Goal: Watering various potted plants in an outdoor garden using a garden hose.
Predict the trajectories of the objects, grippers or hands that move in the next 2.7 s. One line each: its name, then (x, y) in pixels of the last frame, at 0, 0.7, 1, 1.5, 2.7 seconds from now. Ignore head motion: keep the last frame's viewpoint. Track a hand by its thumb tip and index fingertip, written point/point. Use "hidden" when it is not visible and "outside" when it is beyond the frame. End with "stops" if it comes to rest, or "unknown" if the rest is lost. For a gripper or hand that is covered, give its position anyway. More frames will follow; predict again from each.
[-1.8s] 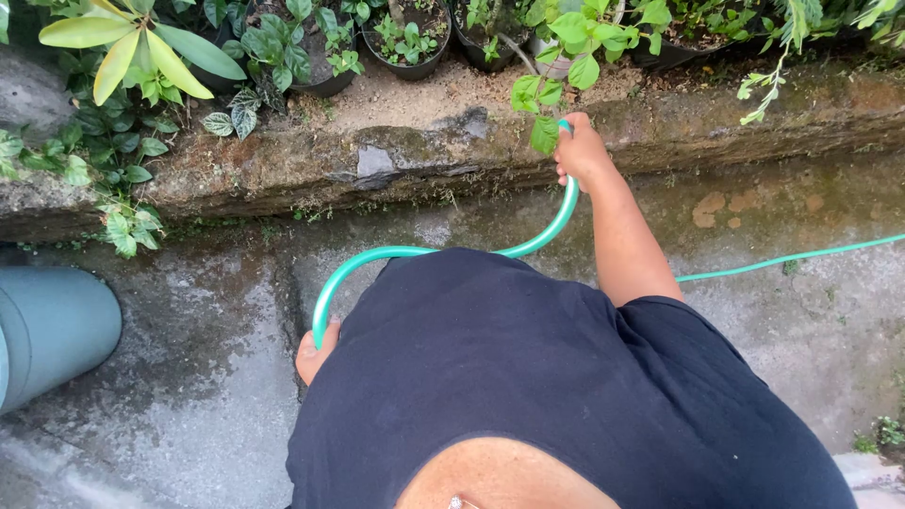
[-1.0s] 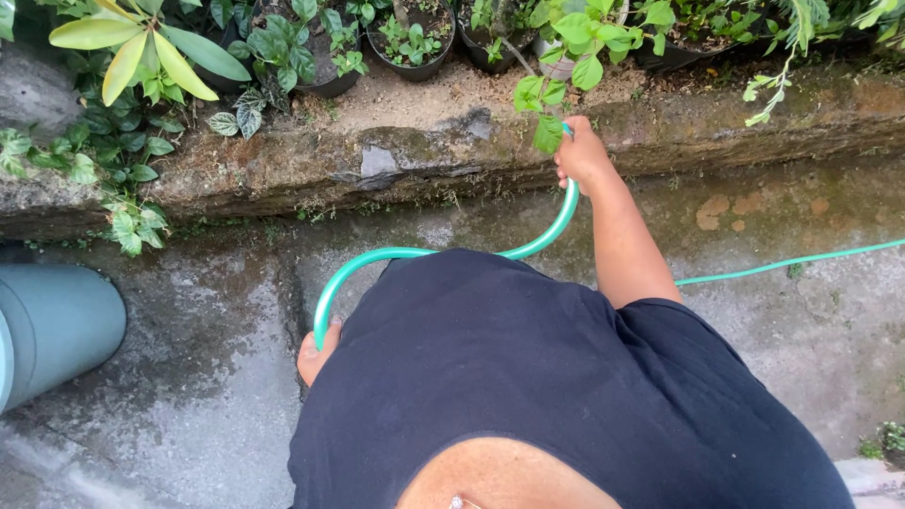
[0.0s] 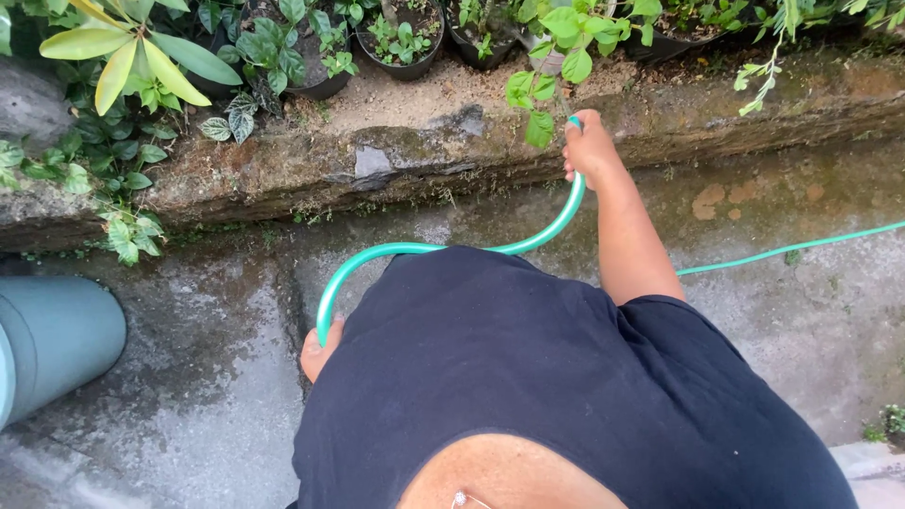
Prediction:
green garden hose: (431, 247) (404, 261) (405, 259) (402, 260) (415, 254)
left hand: (336, 320)/(339, 328) (327, 335)/(333, 352) (331, 336)/(335, 350) stops
right hand: (565, 130)/(568, 123) (490, 130)/(492, 123) (495, 127)/(495, 118) (506, 133)/(507, 131) (485, 110)/(486, 105)

